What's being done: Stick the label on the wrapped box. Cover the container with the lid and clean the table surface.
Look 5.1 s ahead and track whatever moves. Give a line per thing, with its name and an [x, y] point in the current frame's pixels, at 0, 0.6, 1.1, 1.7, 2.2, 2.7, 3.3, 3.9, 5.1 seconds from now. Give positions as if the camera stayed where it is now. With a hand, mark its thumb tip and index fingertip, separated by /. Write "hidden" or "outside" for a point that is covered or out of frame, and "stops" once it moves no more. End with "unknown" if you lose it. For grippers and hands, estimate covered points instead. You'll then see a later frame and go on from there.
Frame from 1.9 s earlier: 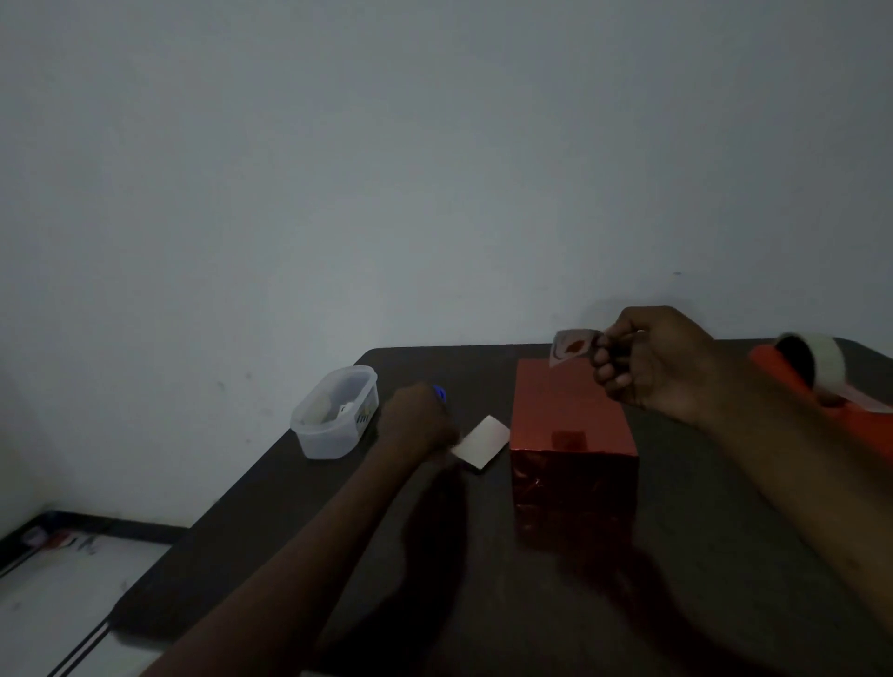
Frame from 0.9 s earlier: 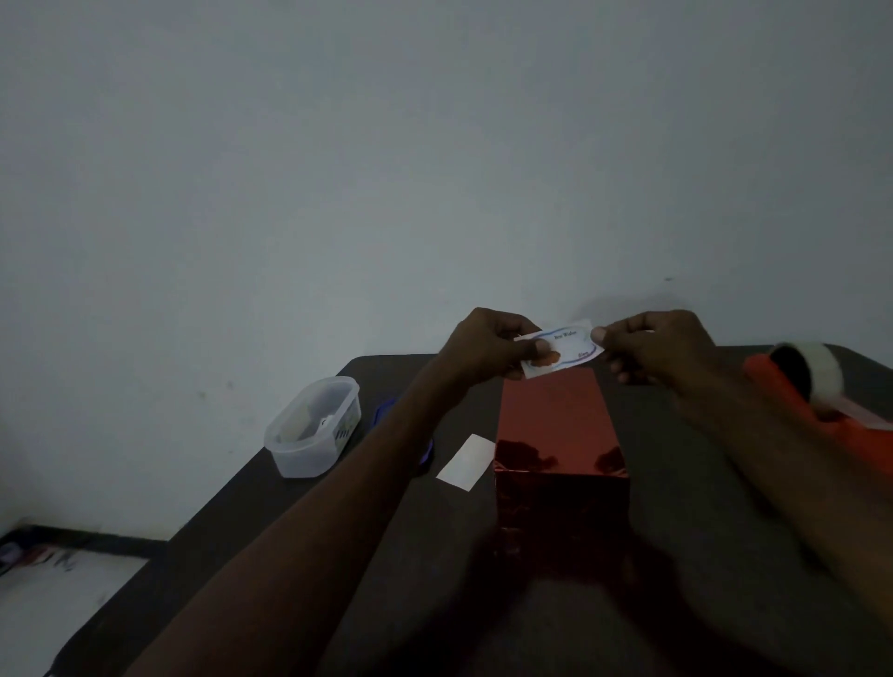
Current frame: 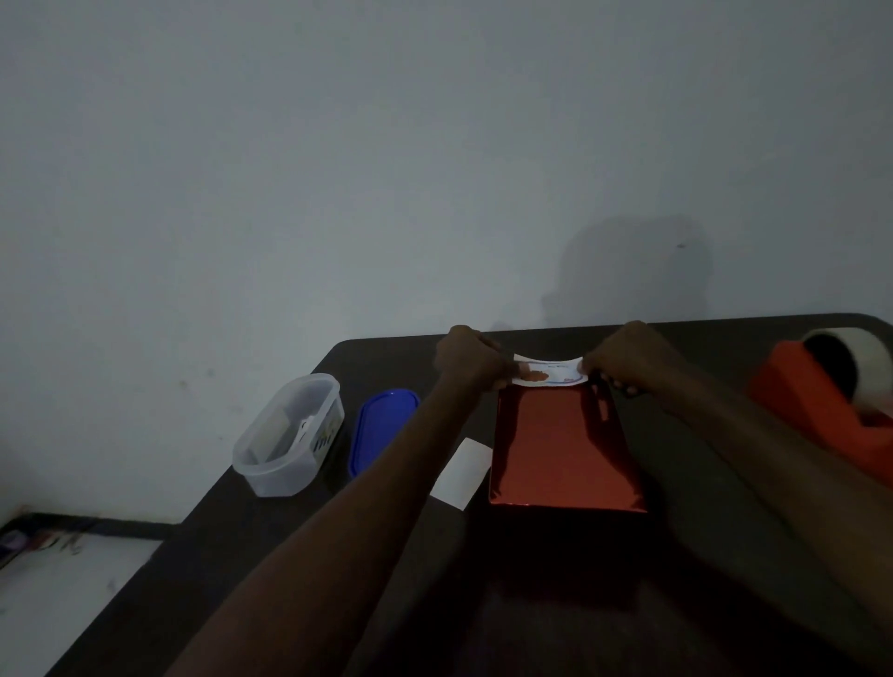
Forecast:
blue plastic lid: [381, 429] [381, 429] [381, 429] [381, 429] [381, 429] [379, 440] [281, 395] [268, 426] [303, 381]
clear plastic container: [289, 436] [289, 436] [289, 436] [289, 436] [289, 436] [289, 436] [289, 436] [289, 436] [304, 422]
left hand: [531, 374]/[506, 363] [530, 379]/[510, 369] [523, 370]/[523, 363] [542, 388]/[532, 357] [457, 372]/[454, 370] [406, 461]/[385, 446] [241, 390]/[256, 387] [245, 434]/[244, 432] [279, 399]/[286, 403]
right hand: [582, 372]/[596, 384] [580, 376]/[599, 385] [590, 371]/[576, 359] [585, 381]/[576, 361] [563, 390]/[564, 354] [404, 390]/[413, 390] [322, 403]/[345, 393] [307, 421]/[331, 407] [305, 398]/[330, 386]

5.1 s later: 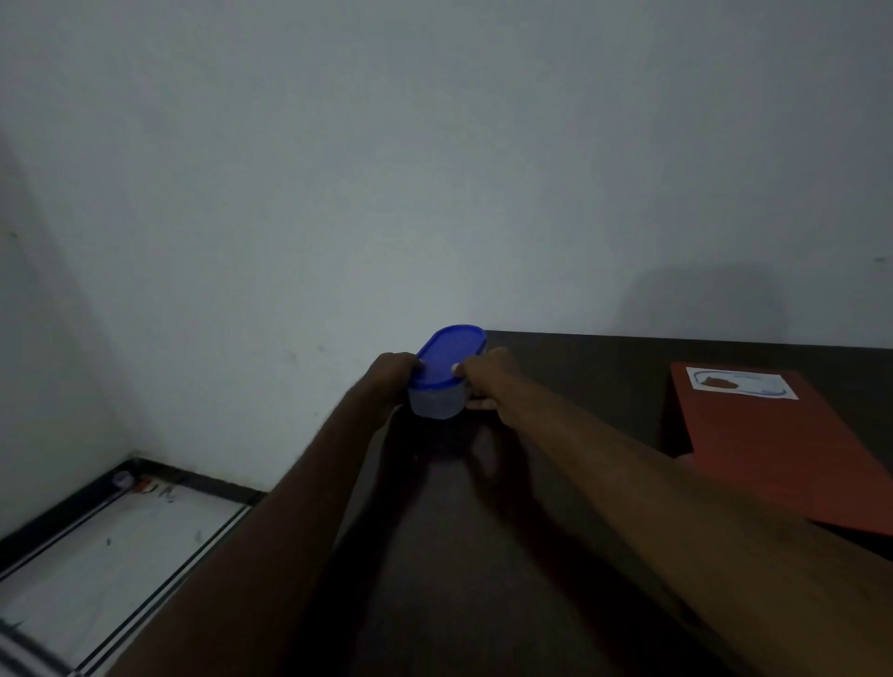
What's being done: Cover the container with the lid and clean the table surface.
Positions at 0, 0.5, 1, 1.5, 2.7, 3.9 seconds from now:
left hand: [418, 371]/[421, 377] [420, 335]/[420, 353] [661, 306]/[662, 317] outside outside [841, 396]/[805, 375]
right hand: [450, 371]/[468, 365] [477, 351]/[493, 355] [751, 338]/[775, 298] outside outside outside

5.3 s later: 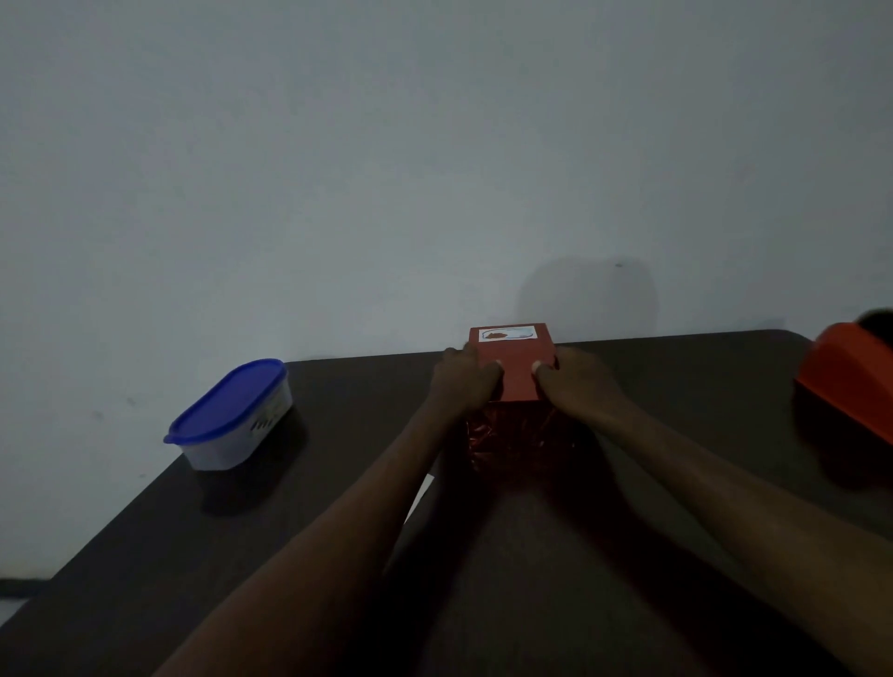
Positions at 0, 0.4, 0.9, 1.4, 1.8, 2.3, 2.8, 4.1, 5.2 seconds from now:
red wrapped box: [516, 387] [515, 381] [498, 390] [517, 376] stops
white backing paper: [421, 493] [421, 493] [385, 519] [351, 495] [372, 324] [375, 74] outside hidden hidden
left hand: [505, 360]/[485, 362] [477, 334]/[486, 360] [414, 464]/[416, 435] [376, 458]/[364, 458] [376, 319]/[385, 338] [391, 190]/[392, 183] outside outside outside
right hand: [537, 356]/[537, 366] [543, 347]/[549, 376] [487, 374]/[498, 349] [390, 463]/[398, 457] [392, 331]/[394, 345] [400, 186]/[402, 185] outside outside outside

